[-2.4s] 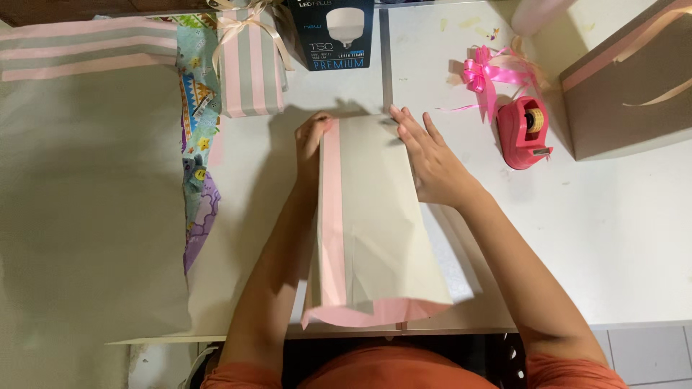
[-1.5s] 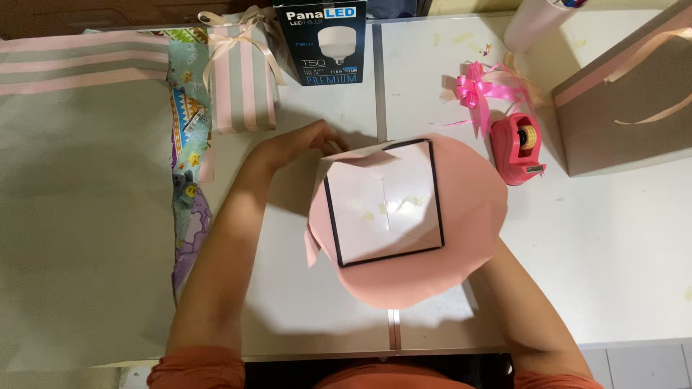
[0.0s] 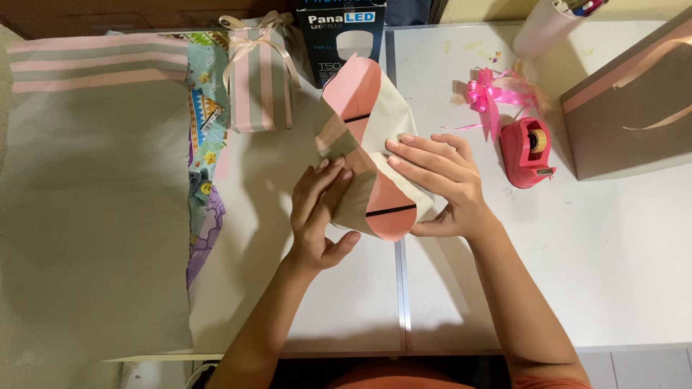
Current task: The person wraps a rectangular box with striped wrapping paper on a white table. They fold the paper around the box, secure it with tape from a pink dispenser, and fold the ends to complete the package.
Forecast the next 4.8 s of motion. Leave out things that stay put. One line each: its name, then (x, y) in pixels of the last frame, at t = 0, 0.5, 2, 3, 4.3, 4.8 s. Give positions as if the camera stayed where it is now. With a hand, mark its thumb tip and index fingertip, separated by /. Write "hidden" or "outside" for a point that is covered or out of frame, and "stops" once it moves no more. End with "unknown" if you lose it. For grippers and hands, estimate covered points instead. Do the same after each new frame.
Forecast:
box wrapped in grey and pink striped paper: (371, 157) (366, 156) (368, 160) (364, 158) (353, 151) (354, 154)
left hand: (360, 227)/(343, 173) (360, 219)/(361, 186) (368, 220)/(369, 195) (376, 214)/(368, 190) (406, 228)/(394, 205) (408, 196)/(395, 204)
right hand: (393, 224)/(391, 160) (390, 238)/(387, 181) (387, 233)/(401, 210) (378, 235)/(390, 192) (388, 212)/(394, 202) (390, 195)/(389, 192)

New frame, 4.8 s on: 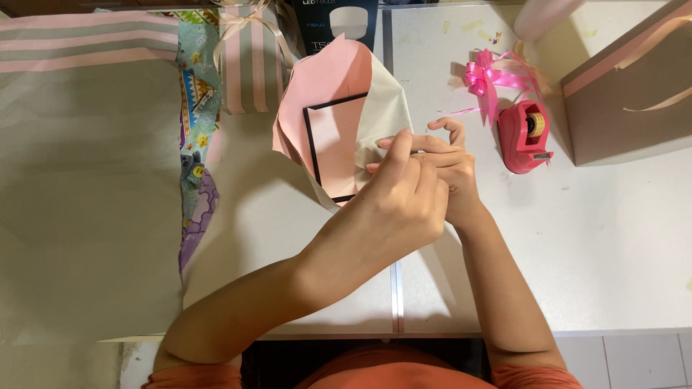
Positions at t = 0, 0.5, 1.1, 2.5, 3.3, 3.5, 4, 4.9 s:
box wrapped in grey and pink striped paper: (351, 135) (352, 133) (351, 133) (366, 137) (365, 139) (363, 139) (371, 141) (370, 137)
left hand: (406, 177)/(392, 186) (411, 176)/(389, 183) (380, 185)/(369, 201) (367, 203)/(348, 187) (360, 205)/(342, 136) (358, 202)/(356, 146) (371, 204)/(367, 156) (357, 184)/(339, 180)
right hand: (388, 178)/(387, 174) (386, 180)/(381, 171) (386, 182)/(383, 180) (386, 208)/(394, 183) (384, 217)/(386, 187) (384, 220)/(386, 184) (380, 211)/(380, 159) (377, 176)/(387, 166)

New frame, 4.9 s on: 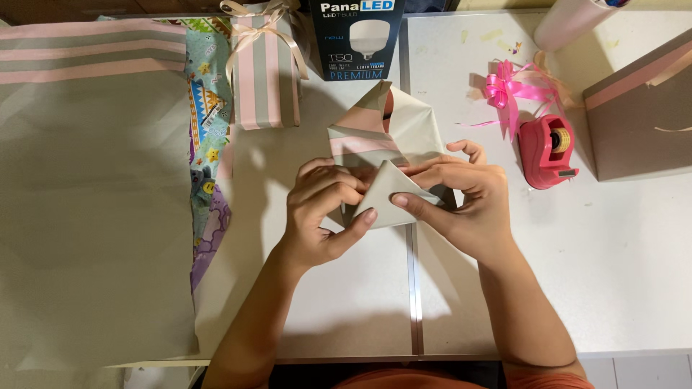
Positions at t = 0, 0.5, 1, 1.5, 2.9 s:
left hand: (375, 210)/(356, 206) (372, 197)/(332, 148) (358, 134)/(354, 95) (373, 126)/(368, 112) (359, 150)/(360, 120)
right hand: (397, 202)/(407, 192) (396, 181)/(454, 72) (389, 185)/(394, 88) (376, 173)/(380, 101) (391, 139)/(393, 105)

